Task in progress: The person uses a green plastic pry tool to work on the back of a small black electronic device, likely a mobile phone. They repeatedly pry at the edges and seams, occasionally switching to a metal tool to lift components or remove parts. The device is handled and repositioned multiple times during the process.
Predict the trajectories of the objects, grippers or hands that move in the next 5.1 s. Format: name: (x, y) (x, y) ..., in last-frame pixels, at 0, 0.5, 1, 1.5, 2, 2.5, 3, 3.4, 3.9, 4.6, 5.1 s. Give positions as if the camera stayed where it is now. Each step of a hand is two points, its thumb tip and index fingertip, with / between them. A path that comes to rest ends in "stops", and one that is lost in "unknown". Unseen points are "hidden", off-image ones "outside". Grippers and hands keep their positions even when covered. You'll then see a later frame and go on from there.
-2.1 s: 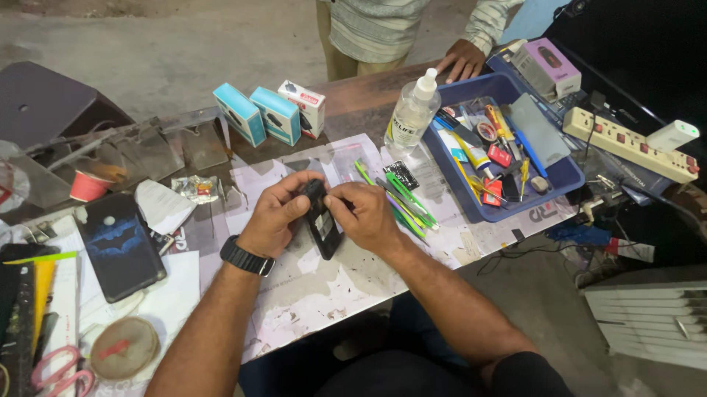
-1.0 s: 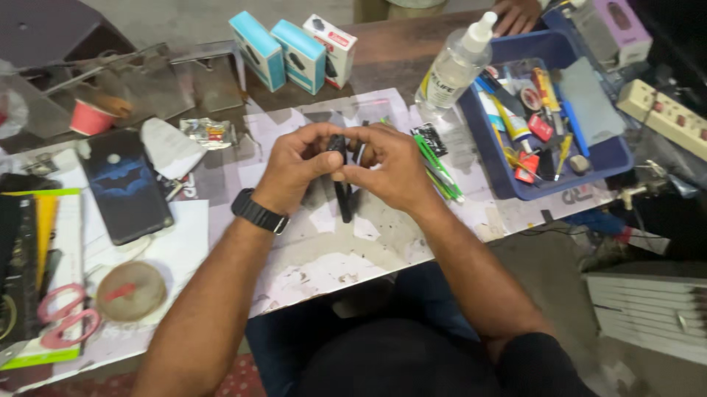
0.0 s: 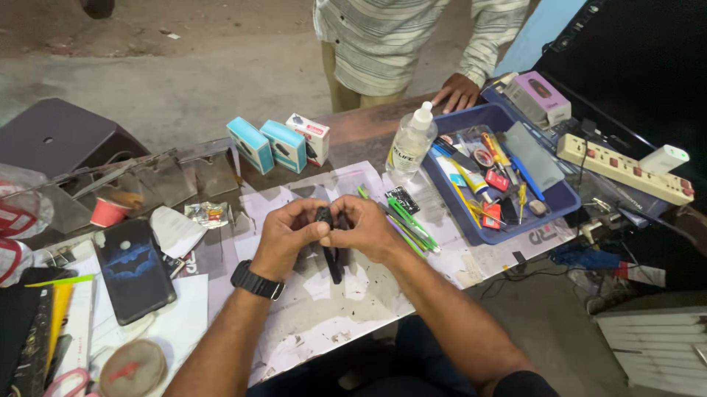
thin dark metal pry tool: hidden hidden hidden hidden hidden (337, 224) (340, 216) (334, 214) (333, 210) (340, 213) (330, 220)
left hand: (327, 228)/(329, 210) (328, 226)/(330, 210) (325, 225)/(329, 211) (325, 225)/(330, 211) (309, 214)/(315, 204) (311, 216)/(315, 207) (312, 214)/(312, 208) (313, 211)/(308, 208) (315, 210)/(309, 210) (313, 212)/(307, 214) (312, 211)/(306, 215)
right hand: (329, 239)/(333, 221) (329, 239)/(331, 220) (327, 238)/(331, 221) (328, 238)/(330, 221) (340, 220)/(334, 207) (331, 231)/(335, 219) (329, 221)/(338, 212) (323, 218)/(332, 213) (323, 214)/(330, 211) (324, 218)/(329, 224) (318, 221)/(327, 224)

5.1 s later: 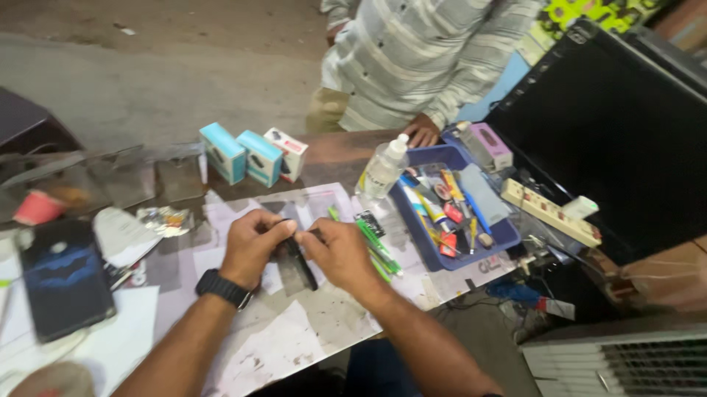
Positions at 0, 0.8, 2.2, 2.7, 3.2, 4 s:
small black mobile phone: (298, 257) (307, 256) (300, 257) (305, 254) (314, 249) (276, 242)
thin dark metal pry tool: (314, 233) hidden hidden hidden hidden (337, 274)
left hand: (293, 222)/(287, 226) (295, 224)/(291, 227) (271, 235)/(299, 213) (272, 232)/(299, 209) (283, 234)/(300, 222) (268, 214)/(276, 213)
right hand: (302, 233)/(309, 237) (302, 238)/(312, 235) (343, 264)/(332, 256) (328, 279)/(318, 268) (330, 277)/(328, 261) (347, 270)/(333, 264)

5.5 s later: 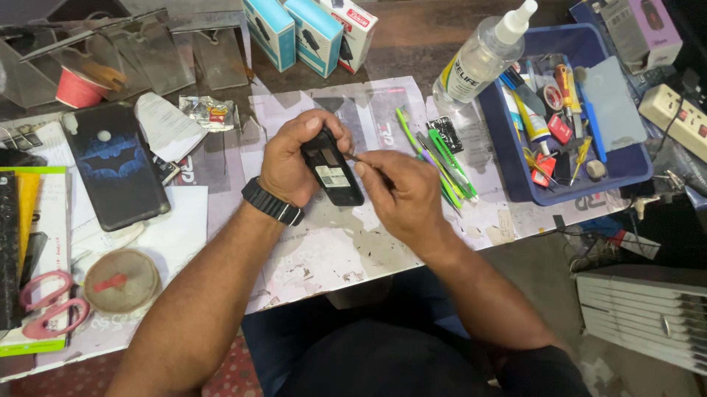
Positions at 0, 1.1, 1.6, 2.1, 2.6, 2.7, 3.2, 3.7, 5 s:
left hand: (313, 121)/(333, 133) (328, 117)/(347, 127) (314, 111)/(340, 132) (314, 114)/(336, 135) (312, 116)/(333, 128) (314, 117)/(334, 128) (325, 125)/(344, 135) (322, 125)/(341, 134) (320, 132)/(339, 137)
right hand: (359, 168)/(361, 159) (359, 146)/(364, 143) (361, 147)/(366, 147) (362, 150)/(360, 151) (353, 160)/(359, 161) (355, 162)/(361, 163) (352, 159)/(355, 152) (352, 161)/(357, 155) (350, 164)/(350, 155)

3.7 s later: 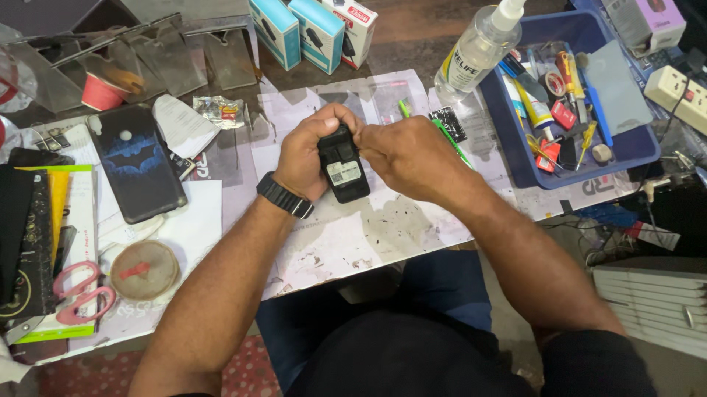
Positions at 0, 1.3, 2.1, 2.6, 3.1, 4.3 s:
right hand: (361, 154)/(366, 148) (360, 158)/(359, 150) (368, 161)/(367, 159) (372, 162)/(378, 162) (368, 170)/(371, 164) (370, 172)/(372, 166)

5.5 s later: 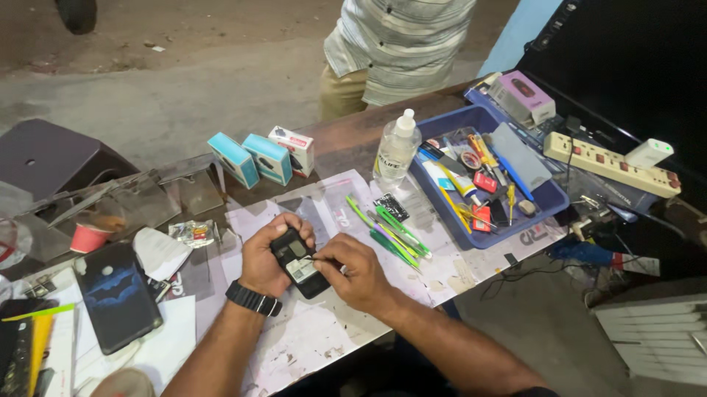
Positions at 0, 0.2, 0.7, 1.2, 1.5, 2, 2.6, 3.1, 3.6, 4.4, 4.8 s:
small black mobile phone: (298, 264) (299, 260) (296, 252) (295, 251) (292, 250) (286, 255) (293, 256) (293, 256) (294, 257) (300, 258) (301, 254)
thin dark metal pry tool: (328, 261) (334, 257) (392, 178) (360, 217) (329, 262) hidden hidden hidden hidden hidden hidden
left hand: (283, 225)/(297, 227) (279, 225)/(294, 226) (268, 221)/(284, 220) (270, 216)/(284, 217) (247, 207)/(282, 218) (234, 210)/(278, 222) (247, 204)/(285, 222) (255, 204)/(287, 223) (257, 206)/(287, 224) (264, 206)/(294, 226) (268, 205)/(295, 222)
right hand: (322, 263)/(325, 257) (324, 260)/(327, 255) (398, 191)/(394, 190) (368, 224)/(366, 228) (337, 263)/(337, 265) (514, 382)/(519, 375) (355, 298)/(360, 292) (471, 346)/(493, 327) (420, 278)/(426, 272) (419, 282)/(395, 275) (352, 231)/(349, 228)

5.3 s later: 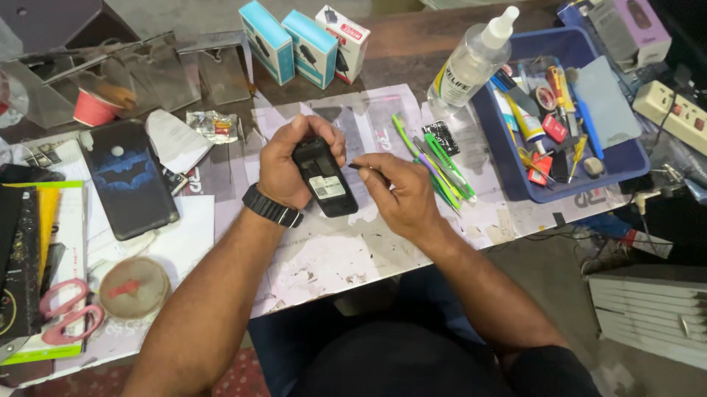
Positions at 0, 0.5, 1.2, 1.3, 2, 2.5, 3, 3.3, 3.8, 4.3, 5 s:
small black mobile phone: (324, 178) (335, 179) (364, 178) (364, 177) (356, 164) (348, 161) stops
thin dark metal pry tool: (368, 171) (370, 194) hidden hidden hidden (388, 181) hidden hidden hidden hidden hidden
left hand: (295, 117)/(325, 141) (315, 122)/(332, 137) (361, 162)/(359, 131) (361, 163)/(359, 131) (347, 142)/(338, 115) (339, 135)/(333, 119) (326, 134)/(330, 127) (323, 135)/(327, 130) (327, 136)/(332, 130) (329, 140)/(336, 131) (328, 134)/(333, 126)
right hand: (366, 175)/(361, 163) (348, 193)/(355, 186) (363, 179)/(359, 152) (364, 180)/(360, 152) (377, 152)/(371, 140) (373, 176)/(377, 171) (369, 177)/(371, 165) (373, 174)/(376, 165) (372, 171)/(374, 163) (371, 175)/(375, 165) (367, 170)/(366, 161)

